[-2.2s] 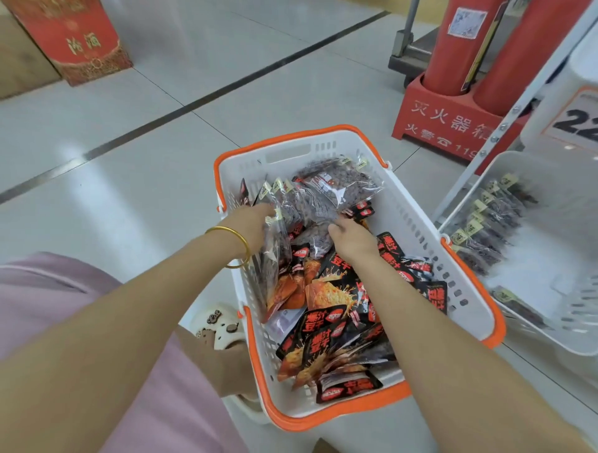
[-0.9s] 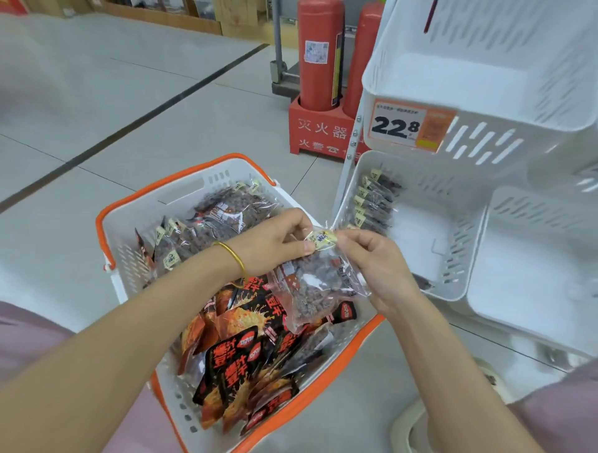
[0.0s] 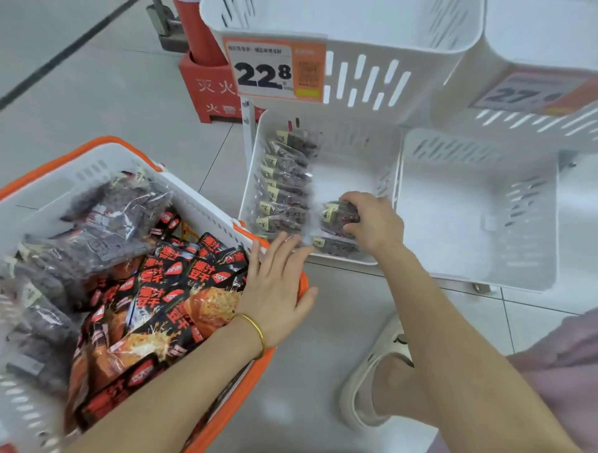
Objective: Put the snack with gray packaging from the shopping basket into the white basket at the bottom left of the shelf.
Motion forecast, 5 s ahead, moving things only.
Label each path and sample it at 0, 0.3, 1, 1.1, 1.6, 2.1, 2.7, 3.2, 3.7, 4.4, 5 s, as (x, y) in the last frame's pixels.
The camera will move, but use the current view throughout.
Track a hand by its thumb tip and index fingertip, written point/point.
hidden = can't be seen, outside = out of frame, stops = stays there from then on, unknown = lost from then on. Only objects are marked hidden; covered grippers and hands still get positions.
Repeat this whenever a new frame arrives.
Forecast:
clear gray snack packets: (340, 218) (330, 226) (338, 227) stops
clear gray snack packets: hidden hidden hidden hidden (64, 317) (55, 322) (155, 281) (221, 237) (299, 214) (336, 193) (338, 191)
left hand: (312, 285)/(309, 244) (315, 285)/(309, 243) (25, 315)/(44, 298) (40, 339)/(59, 319) outside/(33, 348) outside (116, 243)/(98, 213) (202, 256)/(185, 235) (285, 218)/(266, 194) (313, 243)/(302, 197) (300, 225)/(294, 188)
right hand: (348, 222)/(342, 196) (334, 233)/(328, 209) (139, 325)/(113, 319) (131, 335)/(107, 336) (111, 307)/(93, 307) (40, 298)/(24, 289) (138, 288)/(127, 244) (210, 256)/(215, 205) (293, 244)/(304, 189) (352, 202)/(343, 178) (343, 196)/(351, 163)

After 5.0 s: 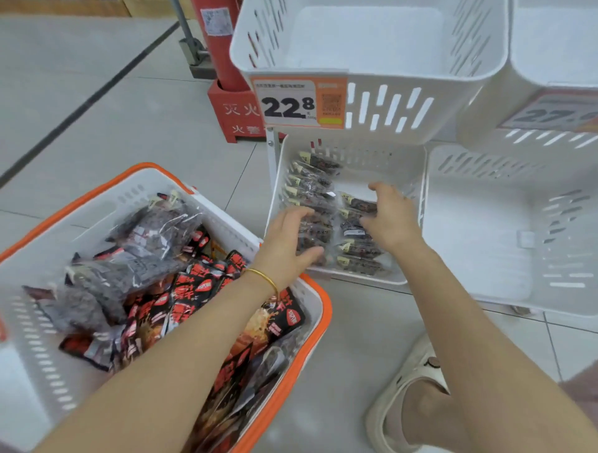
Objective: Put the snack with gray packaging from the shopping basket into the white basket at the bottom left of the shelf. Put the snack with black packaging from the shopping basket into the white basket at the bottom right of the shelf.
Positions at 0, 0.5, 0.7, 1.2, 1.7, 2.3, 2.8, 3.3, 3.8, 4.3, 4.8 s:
black and orange snack packets: hidden (229, 330) (232, 334) (222, 334) (408, 277) (444, 275) (436, 281) (446, 291) stops
black and orange snack packets: hidden hidden hidden hidden hidden hidden hidden (257, 298) (232, 296) (280, 263) (431, 241)
left hand: (321, 248)/(314, 211) (206, 340)/(201, 331) (230, 384)/(212, 370) (217, 291)/(214, 283) (406, 269)/(388, 228) (389, 264)/(394, 241) (375, 276)/(384, 254) (231, 272)/(242, 251) (223, 290)/(219, 255) (280, 265)/(268, 242) (408, 245)/(403, 221)
right hand: (364, 216)/(371, 183) (269, 296)/(249, 283) (272, 301)/(261, 291) (237, 275)/(247, 263) (415, 266)/(422, 246) (457, 279)/(450, 270) (458, 281)/(435, 276) (311, 270)/(288, 258) (242, 288)/(259, 297) (294, 225)/(278, 205) (440, 229)/(440, 217)

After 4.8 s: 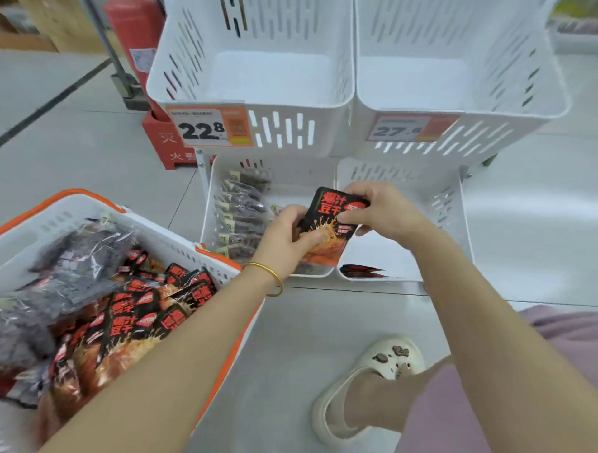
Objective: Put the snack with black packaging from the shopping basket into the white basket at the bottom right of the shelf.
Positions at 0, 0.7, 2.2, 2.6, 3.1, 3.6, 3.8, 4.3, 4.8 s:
white shopping basket with orange handles: (98, 332) (98, 332) (98, 332) (98, 332) (98, 332) (99, 353) (95, 360) (126, 377) (145, 386)
black and orange snack packets: (331, 226) (357, 264) (363, 264) stops
black and orange snack packets: hidden hidden (307, 204) (378, 226) (370, 240) (363, 253) stops
left hand: (319, 234)/(314, 216) (310, 261)/(315, 240) (273, 243)/(260, 206) (296, 270)/(298, 246) (256, 320)/(239, 327) (240, 367)/(241, 342) (252, 361)/(254, 317) (294, 324)/(284, 291) (320, 314)/(305, 287)
right hand: (341, 218)/(339, 209) (371, 255)/(360, 249) (323, 208)/(326, 192) (397, 229)/(394, 219) (342, 229)/(332, 220) (258, 290)/(244, 266) (262, 281)/(252, 256) (265, 266)/(261, 245) (280, 252)/(272, 240)

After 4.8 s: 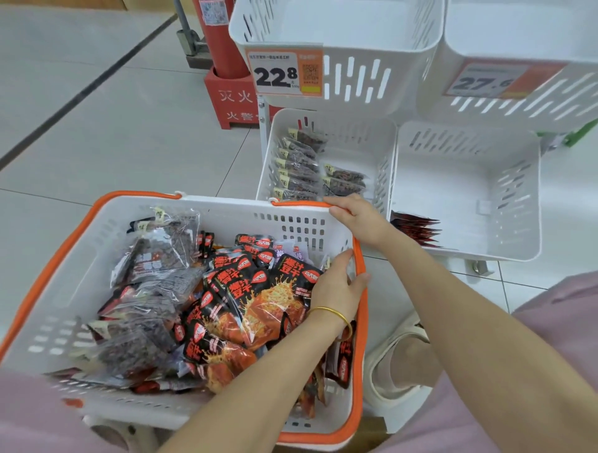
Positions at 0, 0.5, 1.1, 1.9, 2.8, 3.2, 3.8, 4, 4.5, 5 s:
white shopping basket with orange handles: (201, 313) (223, 310) stops
black and orange snack packets: (285, 294) (285, 294) (294, 280) (282, 285) (410, 171) (419, 191) (409, 204) (410, 205) stops
black and orange snack packets: hidden hidden hidden hidden hidden hidden hidden hidden (271, 286) (289, 248)
left hand: (366, 269)/(353, 243) (285, 262)/(292, 251) (264, 300)/(257, 273) (267, 264)/(269, 259) (392, 199)/(371, 152) (393, 204)/(387, 170) (374, 214)/(373, 186) (312, 233)/(316, 211) (262, 294)/(232, 262) (244, 272)/(228, 242)
right hand: (332, 208)/(324, 197) (317, 253)/(318, 241) (305, 257)/(305, 245) (299, 261)/(292, 240) (416, 177)/(412, 159) (433, 196)/(426, 184) (420, 208)/(413, 190) (394, 193)/(378, 169) (283, 270)/(279, 257) (282, 250)/(286, 244)

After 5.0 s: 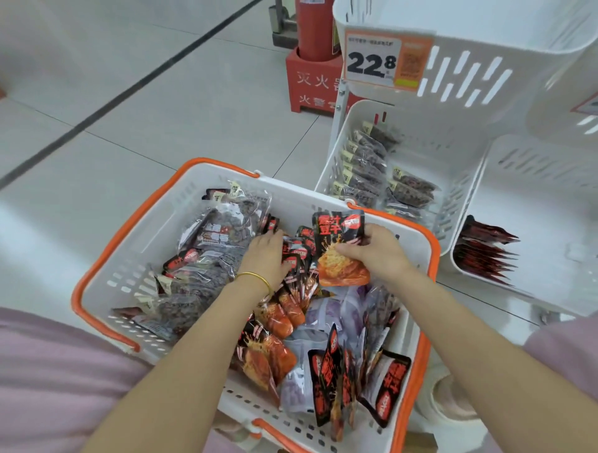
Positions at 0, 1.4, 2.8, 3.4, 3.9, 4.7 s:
black and orange snack packets: (340, 248) (553, 183) (497, 222) stops
black and orange snack packets: hidden hidden (299, 269) (317, 245) (459, 207) (496, 207)
left hand: (288, 259)/(279, 226) (473, 235)/(469, 192) (273, 252)/(281, 236) (313, 247)/(289, 207) (445, 229)/(434, 199) (459, 231)/(460, 195)
right hand: (332, 248)/(338, 242) (551, 194)/(555, 175) (306, 269)/(316, 265) (329, 233)/(333, 225) (463, 221)/(465, 198) (512, 200)/(497, 193)

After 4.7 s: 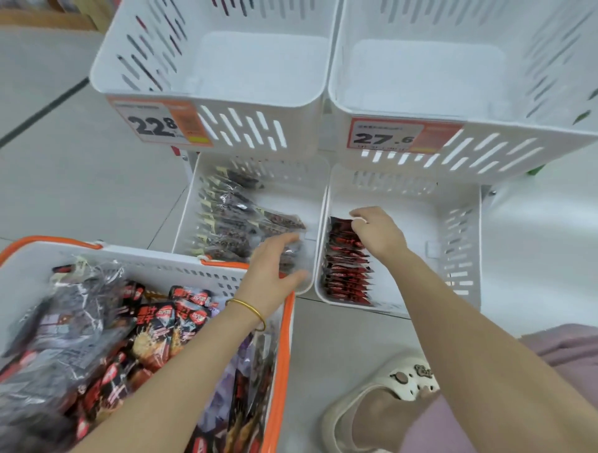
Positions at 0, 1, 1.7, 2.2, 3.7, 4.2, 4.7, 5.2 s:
black and orange snack packets: hidden (139, 336) (208, 296) (374, 196) (347, 216) stops
black and orange snack packets: hidden hidden hidden hidden (155, 328) (146, 338) (147, 336) (178, 283)
left hand: (304, 268)/(300, 231) (105, 336)/(109, 310) (225, 303)/(213, 270) (324, 249)/(309, 216) (93, 338)/(117, 314) (108, 377)/(130, 364) (119, 333)/(113, 318) (187, 305)/(173, 268)
right hand: (356, 222)/(348, 215) (136, 318)/(158, 321) (212, 277)/(205, 256) (381, 196)/(377, 189) (180, 323)/(198, 299) (158, 344)/(170, 343) (165, 318)/(169, 322) (187, 291)/(192, 279)

